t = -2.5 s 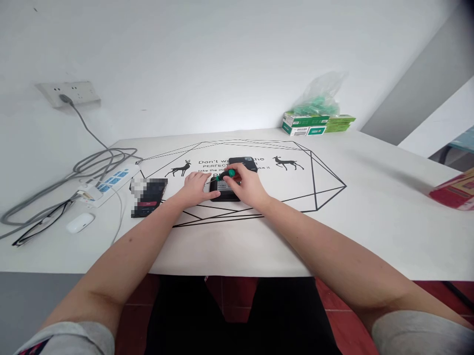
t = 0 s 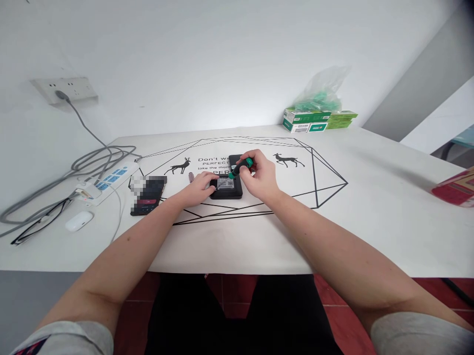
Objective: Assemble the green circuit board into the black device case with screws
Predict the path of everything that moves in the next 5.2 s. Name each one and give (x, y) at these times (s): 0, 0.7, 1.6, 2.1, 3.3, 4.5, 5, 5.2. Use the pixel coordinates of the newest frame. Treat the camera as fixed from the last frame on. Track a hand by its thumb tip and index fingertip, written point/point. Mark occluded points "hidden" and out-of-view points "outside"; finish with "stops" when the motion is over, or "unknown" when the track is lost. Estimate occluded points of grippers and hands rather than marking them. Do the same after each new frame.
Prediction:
green and black screwdriver: (238, 170) (245, 163) (250, 161) (250, 161) (246, 167) (247, 164) stops
left hand: (213, 187)/(220, 180) (212, 185)/(220, 178) (220, 188)/(221, 180) (222, 194)/(224, 182) (233, 200)/(232, 180) (235, 199)/(235, 180) stops
right hand: (242, 170)/(241, 161) (250, 163)/(250, 156) (254, 163)/(254, 156) (255, 164)/(253, 158) (250, 171)/(245, 165) (251, 168)/(247, 162) (252, 166)/(249, 160) (253, 162)/(250, 156)

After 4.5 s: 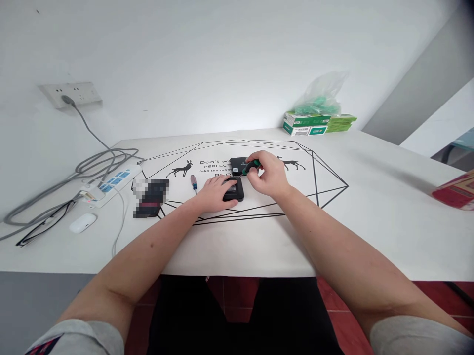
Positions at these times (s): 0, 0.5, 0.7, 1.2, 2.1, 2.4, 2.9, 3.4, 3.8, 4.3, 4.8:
green and black screwdriver: (249, 167) (249, 165) (250, 163) (251, 163) (251, 164) (252, 163) (251, 160) (253, 156) (253, 158) (252, 159) (246, 161)
left hand: (237, 201)/(237, 183) (237, 202)/(238, 183) (237, 202)/(237, 183) (237, 201)/(236, 183) (238, 201)/(236, 179) (238, 201)/(237, 180) (237, 201)/(237, 180) (237, 201)/(237, 181) (235, 202)/(230, 175) (234, 211)/(233, 182) (223, 212)/(221, 181)
right hand: (252, 171)/(248, 165) (253, 170)/(250, 163) (254, 165)/(251, 159) (255, 165)/(252, 158) (254, 166)/(252, 159) (254, 166)/(252, 159) (248, 160)/(252, 148) (252, 154)/(260, 143) (250, 155)/(256, 146) (249, 156)/(255, 146) (243, 160)/(244, 147)

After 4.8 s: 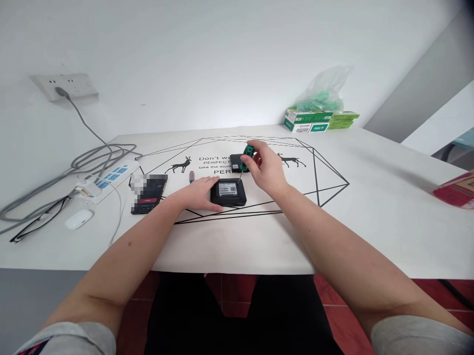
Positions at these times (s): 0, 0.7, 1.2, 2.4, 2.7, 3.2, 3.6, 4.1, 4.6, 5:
right hand: (243, 157)/(245, 143) (253, 153)/(255, 136) (250, 156)/(250, 139) (250, 156)/(251, 139) (246, 157)/(248, 140) (244, 157)/(246, 140) (243, 157)/(245, 142) (249, 150)/(247, 143) (245, 154)/(243, 146) (250, 150)/(244, 143)

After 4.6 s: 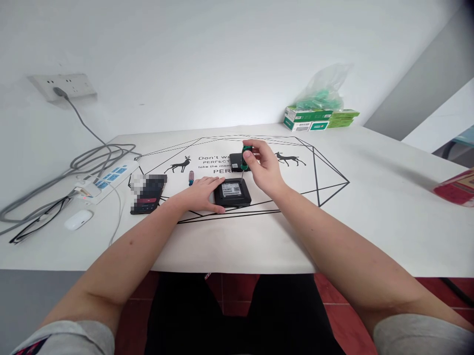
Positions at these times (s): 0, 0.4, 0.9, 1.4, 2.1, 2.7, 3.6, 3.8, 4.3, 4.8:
green and black screwdriver: (245, 157) (244, 156) (246, 157) (244, 156) (247, 155) (232, 170) (228, 175) (233, 175) (229, 176) (229, 175)
left hand: (225, 212)/(224, 179) (225, 212)/(224, 179) (225, 211)/(224, 179) (225, 212)/(224, 180) (225, 211)/(224, 179) (229, 215)/(231, 186) (228, 215)/(230, 189) stops
right hand: (244, 153)/(241, 145) (248, 149)/(242, 142) (245, 151)/(244, 147) (243, 152)/(242, 142) (242, 155)/(249, 142) (227, 171)/(229, 154) (233, 172)/(225, 163) (232, 168)/(234, 161) (232, 172)/(227, 164) (236, 166)/(224, 163)

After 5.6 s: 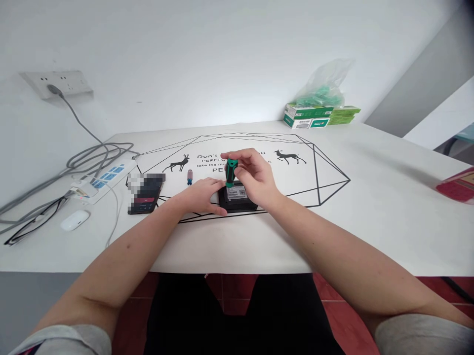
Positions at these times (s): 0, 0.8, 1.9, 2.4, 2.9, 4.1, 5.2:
green and black screwdriver: (230, 174) (229, 172) (226, 175) (227, 174) (228, 173) (226, 159) (230, 160)
right hand: (233, 169)/(229, 160) (227, 169)/(228, 159) (227, 170)/(222, 162) (227, 171)/(226, 161) (229, 170)/(228, 161) (227, 154)/(225, 146) (223, 154)/(230, 147)

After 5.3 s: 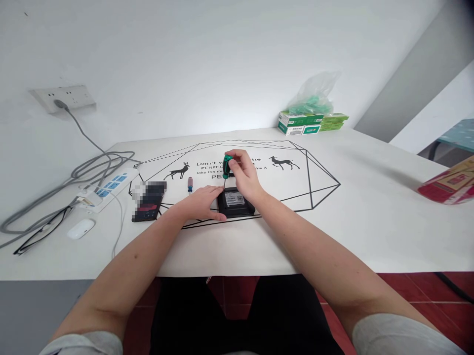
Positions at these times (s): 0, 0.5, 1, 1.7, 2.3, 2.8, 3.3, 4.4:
green and black screwdriver: (227, 168) (226, 168) (226, 167) (224, 167) (227, 166) (233, 163) hidden (252, 185)
black device case with white label: (236, 202) (235, 202) (235, 203) (235, 203) (235, 202) (235, 202) (235, 201) (214, 179)
left hand: (228, 219)/(226, 190) (227, 219)/(226, 190) (228, 219)/(226, 190) (228, 219)/(226, 190) (227, 218)/(225, 188) (227, 219)/(224, 188) (227, 219)/(226, 188) (218, 196)/(203, 163)
right hand: (228, 160)/(227, 156) (232, 158)/(227, 156) (224, 163)/(225, 156) (230, 161)/(221, 153) (222, 167)/(223, 154) (232, 159)/(235, 149) (252, 180)/(250, 175) (218, 196)/(207, 177)

